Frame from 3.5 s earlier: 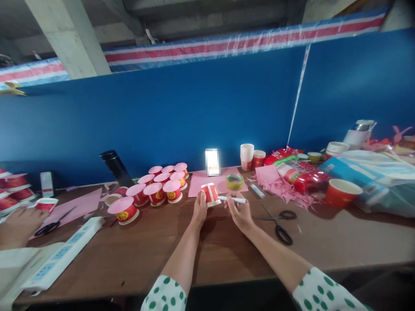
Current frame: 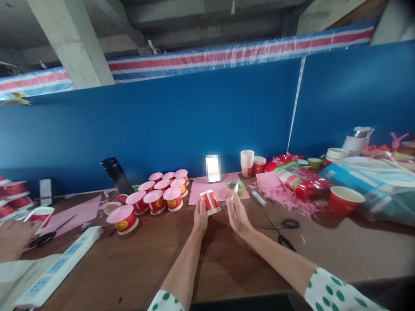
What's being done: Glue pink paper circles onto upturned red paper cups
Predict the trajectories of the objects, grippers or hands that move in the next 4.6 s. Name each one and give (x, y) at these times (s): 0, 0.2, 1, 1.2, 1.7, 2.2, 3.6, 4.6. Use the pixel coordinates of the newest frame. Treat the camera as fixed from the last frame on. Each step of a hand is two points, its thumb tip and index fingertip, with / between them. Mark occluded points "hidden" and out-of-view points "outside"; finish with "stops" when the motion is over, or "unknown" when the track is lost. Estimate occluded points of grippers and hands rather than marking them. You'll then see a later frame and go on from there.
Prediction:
red paper cup with white strips: hidden (208, 202) (200, 194) (203, 194) (204, 196) stops
white glue pen: (235, 191) (229, 181) (221, 197) (219, 200) (216, 206) stops
right hand: (228, 198)/(226, 192) (226, 189)/(221, 182) (224, 202)/(223, 193) (222, 204)/(220, 202) (220, 209)/(215, 204) (224, 206)/(215, 201) stops

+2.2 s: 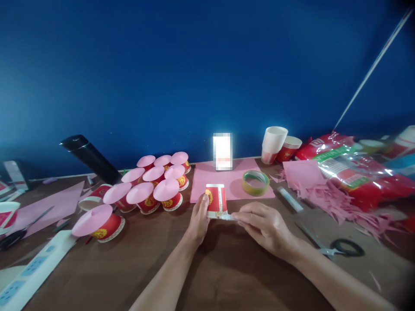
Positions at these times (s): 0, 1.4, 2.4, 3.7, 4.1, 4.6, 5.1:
white glue pen: (232, 219) (236, 215) (236, 216) (237, 215) (237, 218) (238, 215) (245, 208)
right hand: (245, 222)/(233, 214) (247, 219)/(236, 212) (244, 220)/(236, 214) (247, 220)/(235, 211) (246, 222)/(235, 215) (247, 220)/(235, 212) (252, 218)/(243, 209)

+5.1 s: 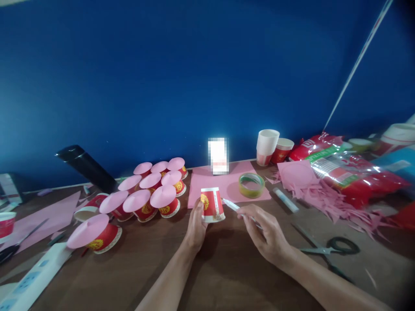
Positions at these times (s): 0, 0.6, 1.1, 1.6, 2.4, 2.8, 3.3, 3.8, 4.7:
red paper cup with white strips: (212, 205) (213, 201) (218, 205) (218, 205) stops
white glue pen: (240, 211) (254, 236) (249, 239) (248, 235) (248, 228) stops
left hand: (202, 202)/(207, 195) (203, 202)/(209, 199) (206, 203)/(215, 199) (208, 203)/(216, 201) (210, 204)/(217, 203) (210, 205)/(217, 203) (209, 205)/(216, 201) (209, 205)/(216, 201) (211, 205)/(219, 203)
right hand: (248, 221)/(238, 212) (246, 237)/(242, 235) (243, 239)/(234, 228) (241, 237)/(237, 229) (244, 230)/(238, 224) stops

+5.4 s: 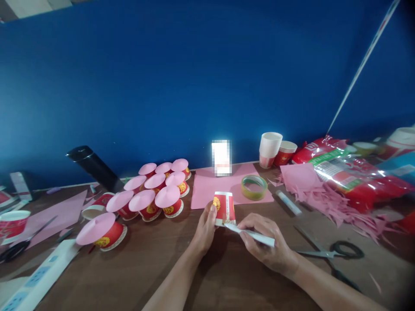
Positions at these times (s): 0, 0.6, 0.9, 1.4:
right hand: (245, 232)/(240, 231) (248, 227)/(244, 223) stops

